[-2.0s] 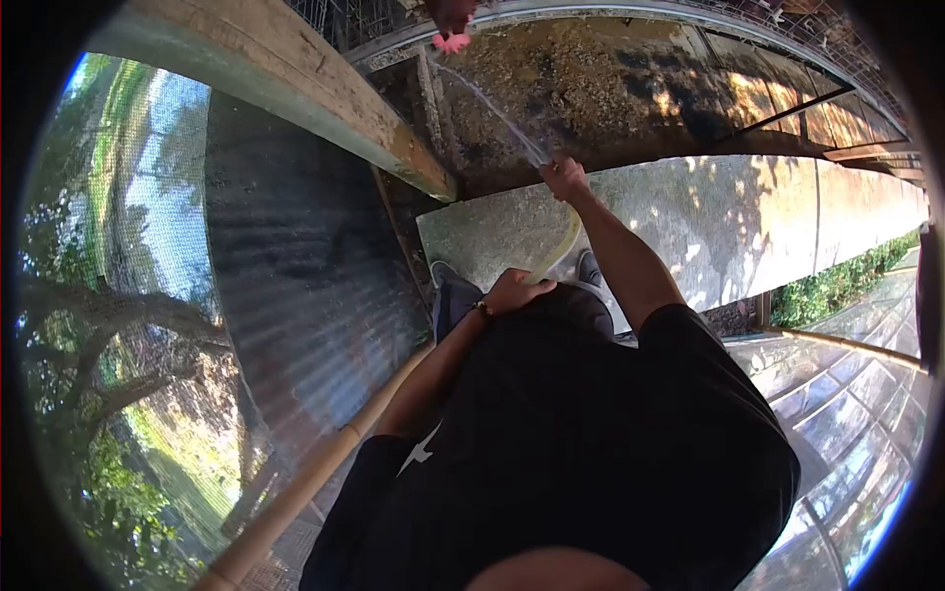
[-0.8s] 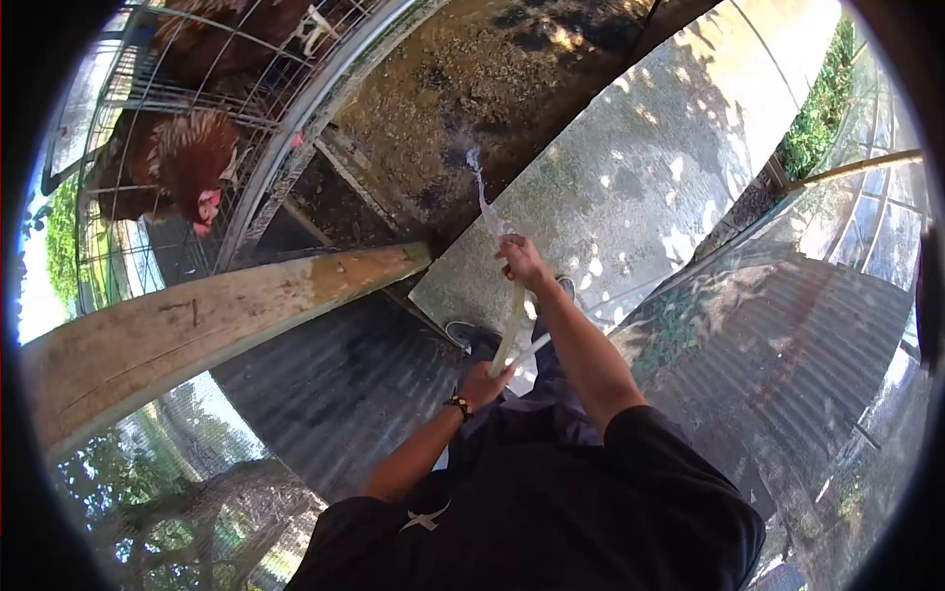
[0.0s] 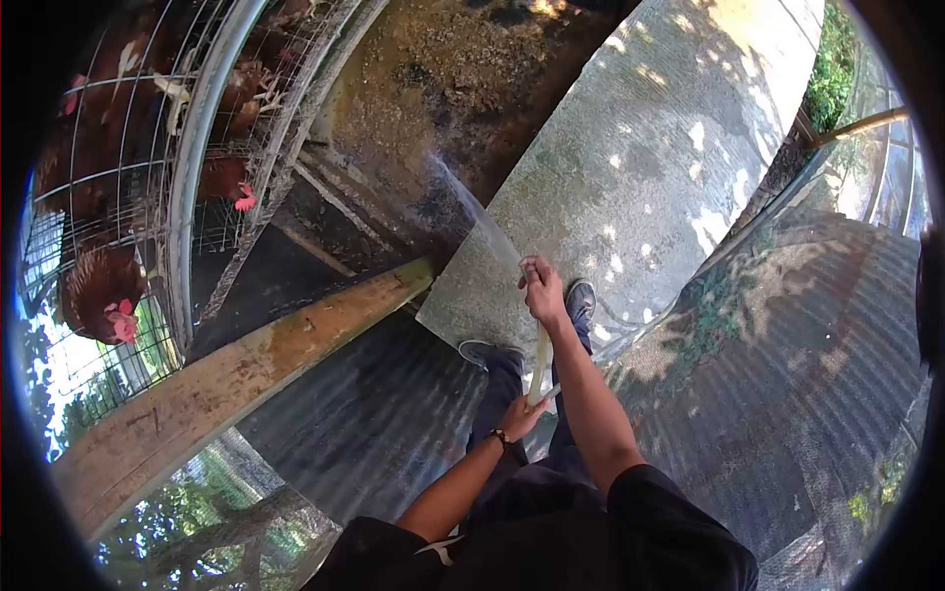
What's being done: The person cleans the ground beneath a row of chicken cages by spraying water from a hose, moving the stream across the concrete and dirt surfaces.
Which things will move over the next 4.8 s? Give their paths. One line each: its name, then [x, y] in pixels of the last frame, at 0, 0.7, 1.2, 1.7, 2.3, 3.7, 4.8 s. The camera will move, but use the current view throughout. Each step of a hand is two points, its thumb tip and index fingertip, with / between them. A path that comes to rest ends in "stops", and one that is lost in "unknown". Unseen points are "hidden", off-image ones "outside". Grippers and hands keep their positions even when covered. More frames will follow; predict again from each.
pale translucent water hose: [542, 355] [535, 242] [513, 227] [503, 228] [497, 233] [493, 236] [469, 254]
left hand: [548, 401]/[545, 404] [516, 394]/[496, 378] [503, 382]/[486, 373] stops
right hand: [530, 264]/[522, 263] [541, 247]/[535, 242] [517, 230]/[513, 228] [506, 231]/[503, 229] [500, 236]/[497, 233] [499, 241]/[493, 237] [483, 262]/[475, 258]

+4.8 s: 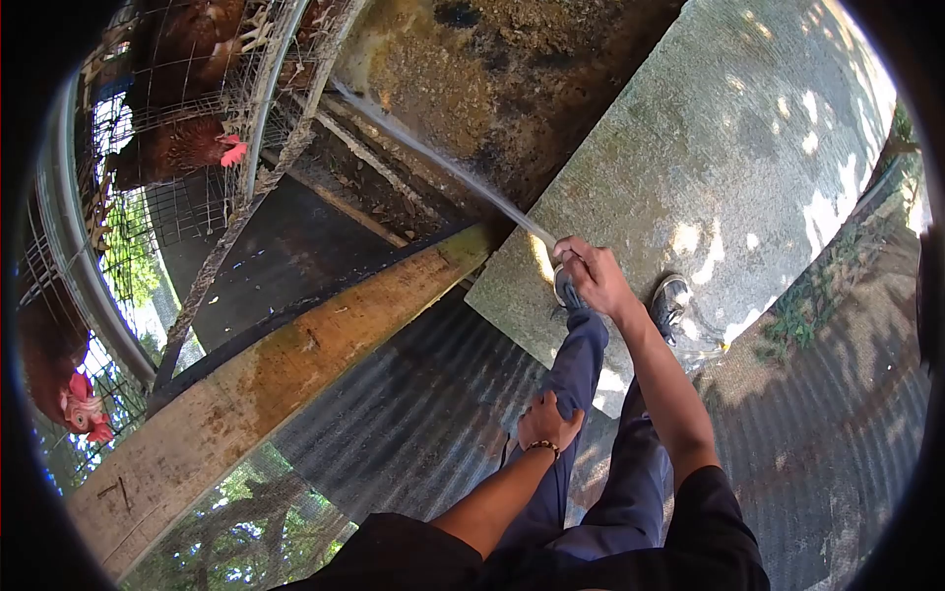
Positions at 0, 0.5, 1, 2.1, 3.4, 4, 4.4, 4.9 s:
pale translucent water hose: [552, 245] [560, 248] [571, 242] [591, 228] [651, 223] [600, 245] [583, 257] [584, 259]
right hand: [573, 260]/[562, 252] [573, 255]/[564, 250] [582, 250]/[571, 242] [601, 238]/[591, 228] [658, 232]/[649, 220] [609, 261]/[599, 249] [592, 271]/[581, 259] [592, 267]/[586, 259]

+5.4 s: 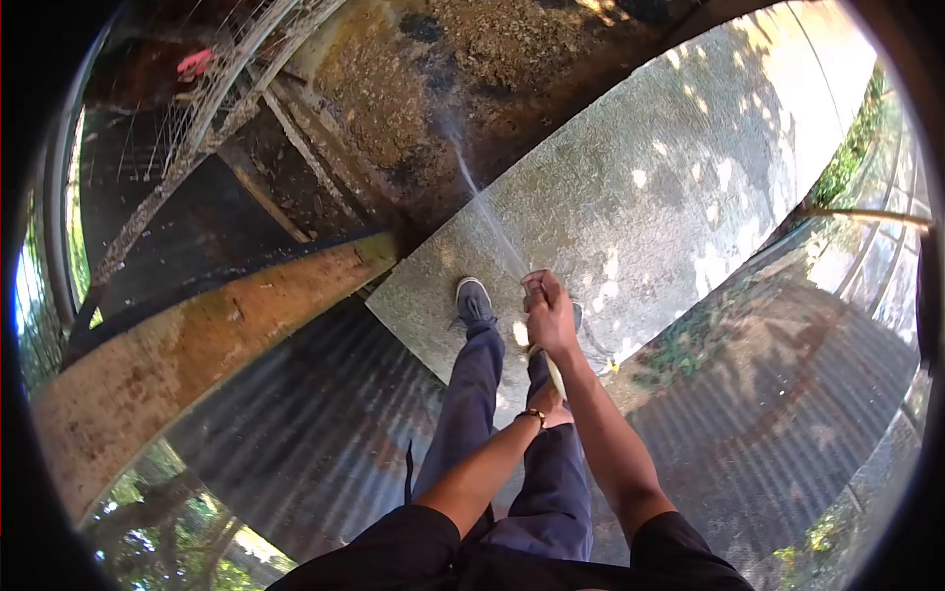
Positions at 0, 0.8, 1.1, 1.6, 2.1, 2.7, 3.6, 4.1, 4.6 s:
pale translucent water hose: [555, 375] [387, 385] [412, 418] [467, 407] [478, 390] [486, 369] stops
left hand: [576, 406]/[580, 373] [371, 430]/[367, 439] [401, 474]/[393, 461] [459, 455]/[449, 441] [474, 430]/[452, 416] [467, 405]/[451, 401] stops
right hand: [534, 285]/[525, 284] [415, 254]/[412, 253] [419, 307]/[416, 307] [458, 303]/[453, 299] [463, 296]/[456, 291] [460, 277]/[461, 269] [448, 288]/[446, 274] [447, 285]/[449, 272] [454, 296]/[451, 282]

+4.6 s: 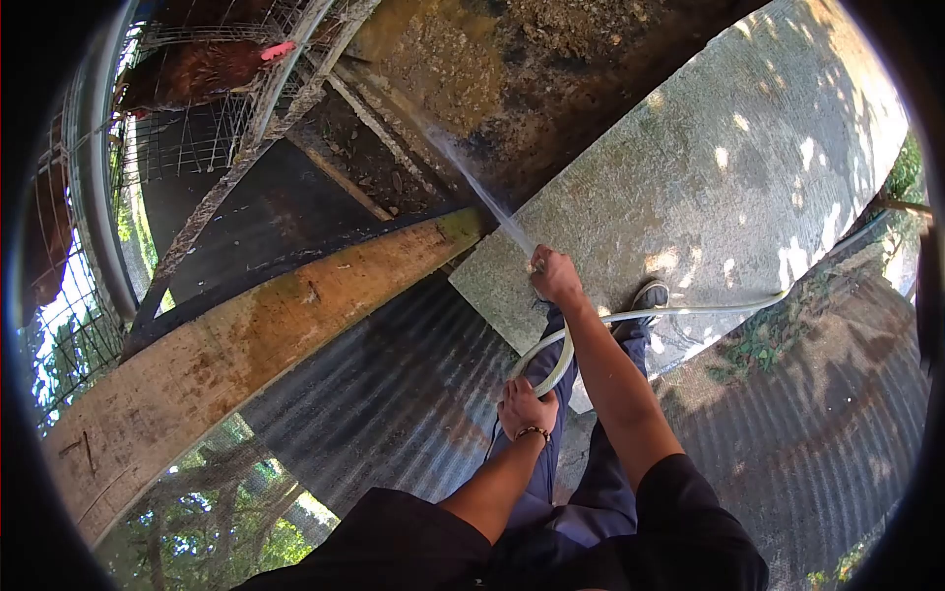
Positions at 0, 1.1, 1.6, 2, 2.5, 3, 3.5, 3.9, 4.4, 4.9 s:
right hand: [539, 277]/[537, 261] [547, 264]/[550, 251] [553, 258]/[556, 246] [548, 249]/[555, 243] [543, 250]/[546, 250] [540, 248]/[545, 247] [536, 246]/[542, 243] [533, 244]/[537, 240] [530, 241]/[531, 239] [526, 240]/[527, 238]

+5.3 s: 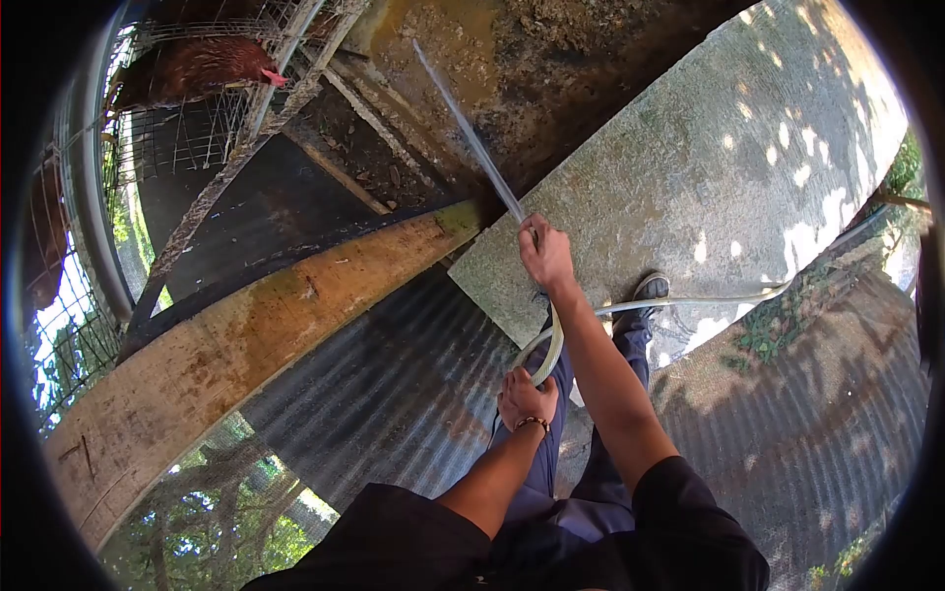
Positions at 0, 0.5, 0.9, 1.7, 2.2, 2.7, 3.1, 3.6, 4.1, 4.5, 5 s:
right hand: [525, 232]/[527, 230] [531, 236]/[535, 233] [544, 239]/[547, 238] [552, 233]/[555, 236] [553, 232]/[555, 235] [562, 229]/[563, 233] [567, 232]/[569, 234] [563, 240]/[564, 239] [560, 238]/[561, 238] [555, 237]/[556, 234] [551, 234]/[551, 233]

